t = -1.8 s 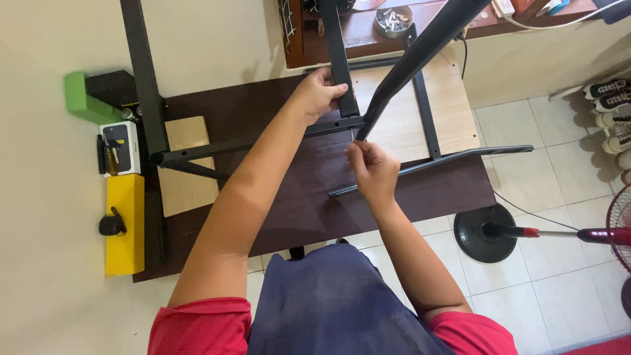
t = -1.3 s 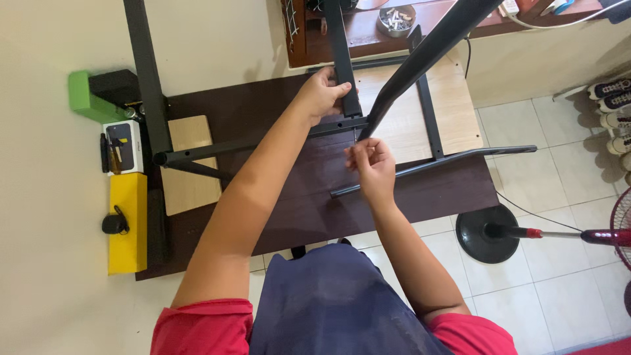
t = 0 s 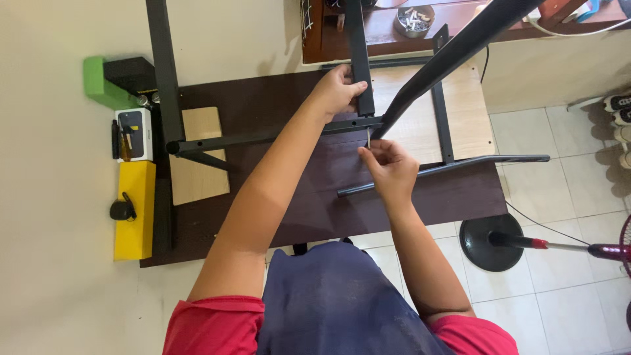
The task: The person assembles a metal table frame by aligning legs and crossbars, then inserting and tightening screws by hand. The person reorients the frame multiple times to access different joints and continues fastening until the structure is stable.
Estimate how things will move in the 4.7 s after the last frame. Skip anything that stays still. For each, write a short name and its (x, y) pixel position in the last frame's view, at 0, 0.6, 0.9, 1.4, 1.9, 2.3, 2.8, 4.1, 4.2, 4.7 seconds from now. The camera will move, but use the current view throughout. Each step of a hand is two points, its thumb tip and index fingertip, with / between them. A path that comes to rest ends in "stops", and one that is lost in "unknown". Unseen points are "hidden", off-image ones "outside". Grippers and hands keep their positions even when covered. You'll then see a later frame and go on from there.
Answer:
right hand: (362, 148)/(370, 144) (371, 145)/(365, 150) (367, 146)/(373, 148) (365, 150)/(369, 149) (368, 150)/(368, 149) (362, 150)/(370, 149) (368, 146)/(361, 154) (374, 146)/(370, 147) (375, 145)/(371, 144) (368, 146)/(368, 142)

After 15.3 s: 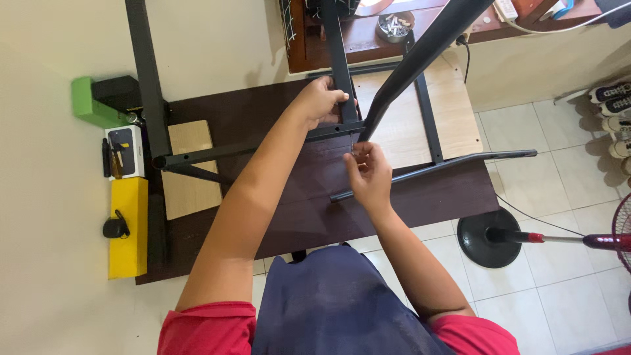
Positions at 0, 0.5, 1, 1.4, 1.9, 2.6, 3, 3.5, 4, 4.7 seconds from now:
right hand: (347, 154)/(353, 149) (353, 152)/(354, 147) (352, 151)/(353, 144) (359, 148)/(356, 144) (351, 152)/(358, 145) (359, 146)/(357, 148) (357, 145)/(354, 144) (349, 150)/(352, 143) (357, 144)/(354, 148) (357, 145)/(352, 146)

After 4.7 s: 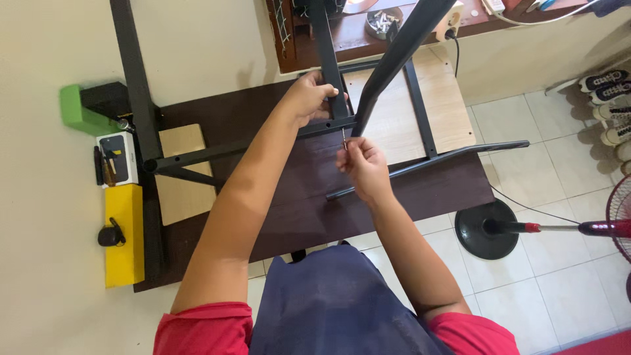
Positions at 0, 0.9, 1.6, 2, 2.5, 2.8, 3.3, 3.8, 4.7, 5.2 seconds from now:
small silver hex key: (344, 139) (347, 136) (347, 138) (346, 136) (347, 137) (347, 138) (359, 142) (346, 140) (343, 135) (344, 135)
right hand: (350, 143)/(345, 143) (349, 142)/(333, 150) (338, 150)/(350, 148) (343, 144)/(352, 157) (346, 144)/(350, 138) (345, 149)/(347, 143) (351, 149)/(356, 143) (343, 146)/(350, 141) (342, 144)/(349, 136) (344, 139)/(347, 131)

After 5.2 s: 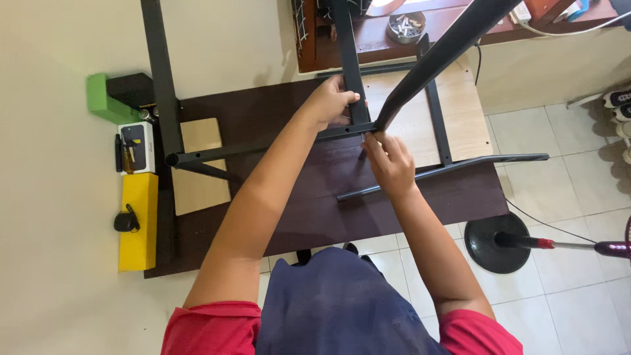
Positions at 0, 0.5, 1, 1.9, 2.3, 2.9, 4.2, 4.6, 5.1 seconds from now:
right hand: (363, 142)/(367, 134) (366, 141)/(371, 136) (364, 140)/(373, 134) (359, 143)/(351, 146) (356, 146)/(352, 144) (362, 150)/(365, 144) (365, 146)/(362, 139) (360, 146)/(367, 143) (357, 146)/(371, 147)

